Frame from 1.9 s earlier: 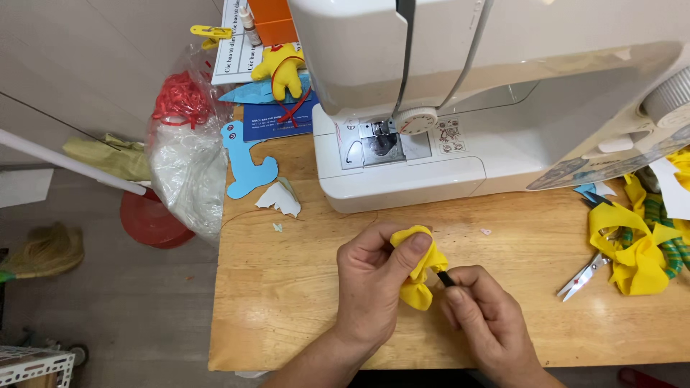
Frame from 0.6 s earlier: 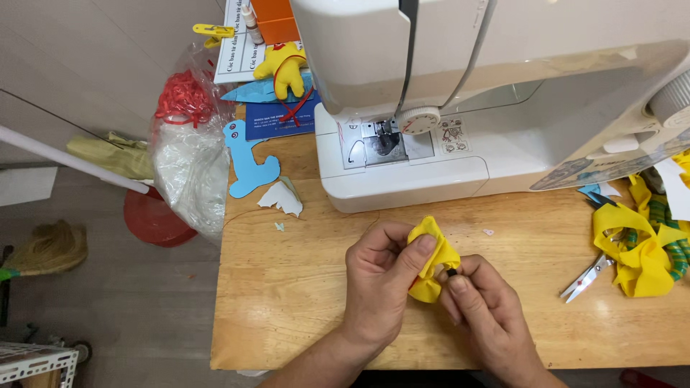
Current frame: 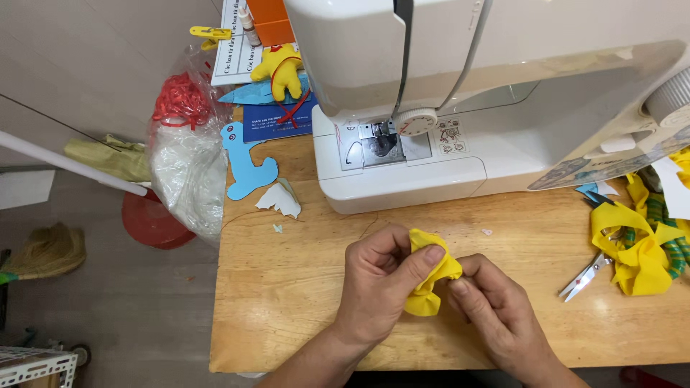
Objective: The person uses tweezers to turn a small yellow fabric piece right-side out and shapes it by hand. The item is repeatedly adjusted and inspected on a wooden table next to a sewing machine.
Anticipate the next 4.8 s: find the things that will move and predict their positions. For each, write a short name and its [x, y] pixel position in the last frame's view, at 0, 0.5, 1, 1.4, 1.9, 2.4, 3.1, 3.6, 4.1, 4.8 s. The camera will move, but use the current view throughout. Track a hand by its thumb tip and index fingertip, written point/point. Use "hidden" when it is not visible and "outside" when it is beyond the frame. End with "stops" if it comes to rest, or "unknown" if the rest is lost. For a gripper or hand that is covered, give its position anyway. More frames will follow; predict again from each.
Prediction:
small yellow fabric piece with red loop: [431, 271] [427, 265] [434, 253] [425, 265] [425, 259] [415, 254] [419, 256] [419, 260] [425, 266] [413, 253]
left hand: [439, 251]/[417, 269] [426, 242]/[420, 252] [434, 248]/[431, 244] [436, 251]/[429, 256] [430, 246]/[421, 257] [422, 245]/[417, 245] [424, 253]/[416, 252] [426, 247]/[419, 254] [439, 254]/[408, 277] [416, 233]/[413, 239]

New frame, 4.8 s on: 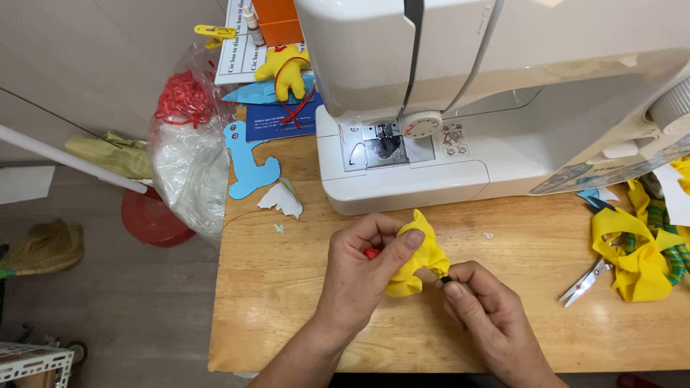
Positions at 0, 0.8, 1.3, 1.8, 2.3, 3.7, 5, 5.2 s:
small yellow fabric piece with red loop: [416, 254] [414, 253] [417, 259] [409, 250] [406, 255] [411, 255] [398, 247] [399, 250]
black tweezers: [446, 280] [447, 276] [442, 277] [441, 274] [442, 280] [461, 277] [457, 275] [453, 283]
left hand: [419, 234]/[416, 240] [417, 234]/[416, 232] [426, 239]/[408, 259] [412, 234]/[411, 232] [408, 235]/[402, 251] [400, 242]/[412, 227] [401, 250]/[376, 197] [407, 250]/[384, 197]
right hand: [453, 289]/[442, 293] [455, 289]/[444, 291] [448, 286]/[439, 289] [447, 285]/[440, 290] [449, 289]/[438, 293] [468, 287]/[456, 294] [470, 291]/[458, 291] [464, 296]/[451, 297]

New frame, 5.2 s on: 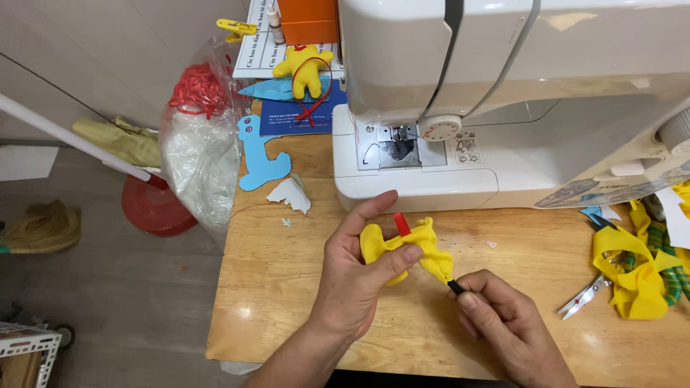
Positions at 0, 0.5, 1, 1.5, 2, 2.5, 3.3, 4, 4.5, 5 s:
small yellow fabric piece with red loop: [408, 250] [419, 252] [421, 254] [427, 254] [426, 256] [427, 252] [428, 264] [430, 256] [426, 262] [428, 251]
left hand: [416, 250]/[396, 198] [427, 258]/[407, 198] [427, 254]/[410, 206] [437, 253]/[433, 245] [436, 253]/[426, 261] [427, 242]/[426, 249] [437, 252]/[423, 265] [431, 249]/[431, 239] [426, 244]/[423, 246] [421, 236]/[423, 240]
right hand: [466, 300]/[453, 301] [470, 295]/[456, 295] [462, 300]/[449, 298] [460, 297]/[446, 294] [454, 298]/[440, 295] [458, 293]/[444, 289] [454, 291]/[441, 289] [460, 287]/[451, 280] [456, 292]/[444, 291] [458, 289]/[446, 282]

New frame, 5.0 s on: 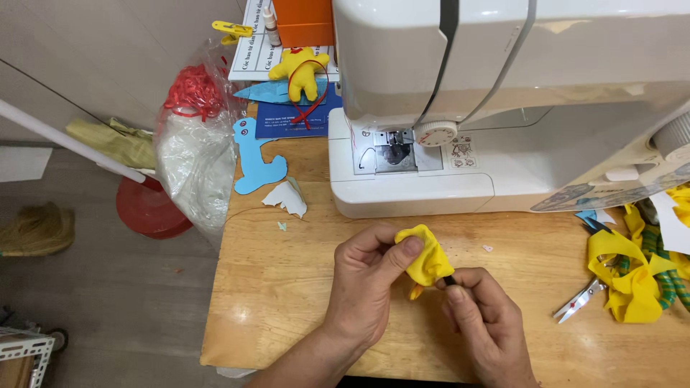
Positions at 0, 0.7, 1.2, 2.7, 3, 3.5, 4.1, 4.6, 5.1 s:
small yellow fabric piece with red loop: [425, 257] [429, 254] [423, 253] [430, 253] [422, 249] [428, 254] [426, 253] [413, 247] [409, 244]
left hand: [418, 241]/[419, 245] [411, 240]/[415, 241] [414, 244]/[408, 234] [423, 250]/[416, 246] [414, 237]/[409, 231] [423, 247]/[417, 233] [418, 241]/[412, 240] [398, 227]/[395, 229] [413, 240]/[404, 209]

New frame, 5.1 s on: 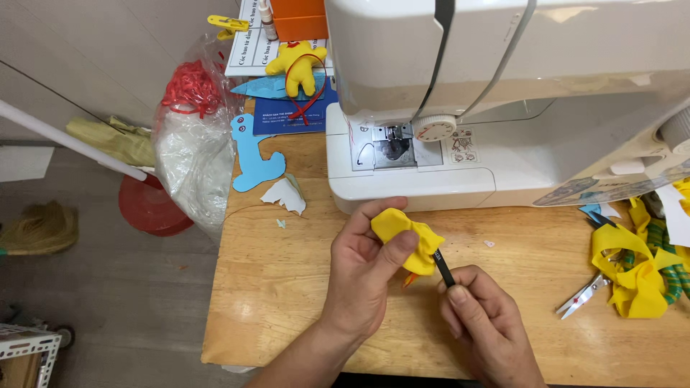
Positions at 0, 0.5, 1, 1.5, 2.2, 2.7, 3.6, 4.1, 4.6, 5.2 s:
small yellow fabric piece with red loop: [409, 240] [395, 253] [401, 271] [406, 281] [412, 284] [408, 298] [434, 267] [416, 271] [415, 290] [419, 289]
black tweezers: [444, 271] [444, 286] [456, 283] [464, 291] [462, 299] [469, 303] [483, 292] [469, 294] [470, 308] hidden
left hand: [412, 236]/[403, 205] [401, 251]/[408, 214] [409, 265]/[412, 218] [418, 280]/[420, 233] [416, 275]/[421, 225] [436, 290]/[446, 231] [366, 247]/[388, 242] [409, 261]/[402, 248] [431, 287]/[415, 268] [433, 290]/[423, 234]
right hand: [455, 293]/[439, 293] [463, 304]/[456, 318] [478, 300]/[462, 305] [485, 299]/[467, 301] [480, 302]/[466, 314] [488, 305]/[484, 323] [489, 297]/[469, 293] [477, 302]/[460, 301] [481, 313]/[461, 306] [463, 315]/[447, 311]

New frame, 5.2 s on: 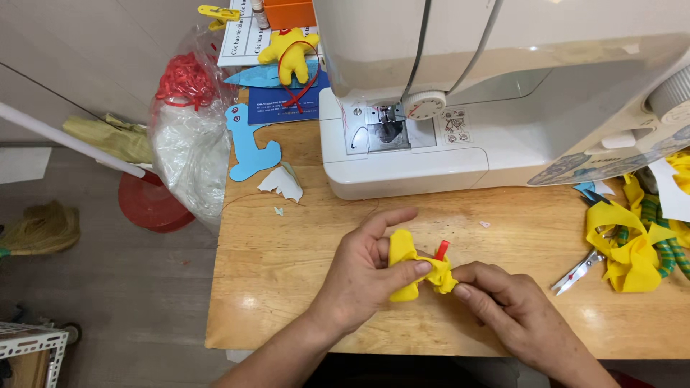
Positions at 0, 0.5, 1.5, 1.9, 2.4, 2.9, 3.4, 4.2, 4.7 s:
small yellow fabric piece with red loop: [416, 267] [420, 259] [414, 259] [421, 255] [420, 257] [417, 247] [423, 247] [409, 241] [415, 241]
left hand: [429, 267]/[418, 214] [427, 252]/[429, 242] [409, 263]/[399, 212] [436, 274]/[414, 200] [427, 262]/[404, 196] [409, 254]/[389, 195] [426, 266]/[401, 209] [397, 237]/[397, 235] [407, 247]/[409, 244]
right hand: [460, 292]/[445, 289] [449, 284]/[438, 284] [462, 276]/[448, 288] [455, 278]/[448, 286] [452, 283]/[438, 281] [460, 284]/[440, 279] [454, 278]/[440, 281] [448, 278]/[432, 272] [449, 274]/[432, 270]

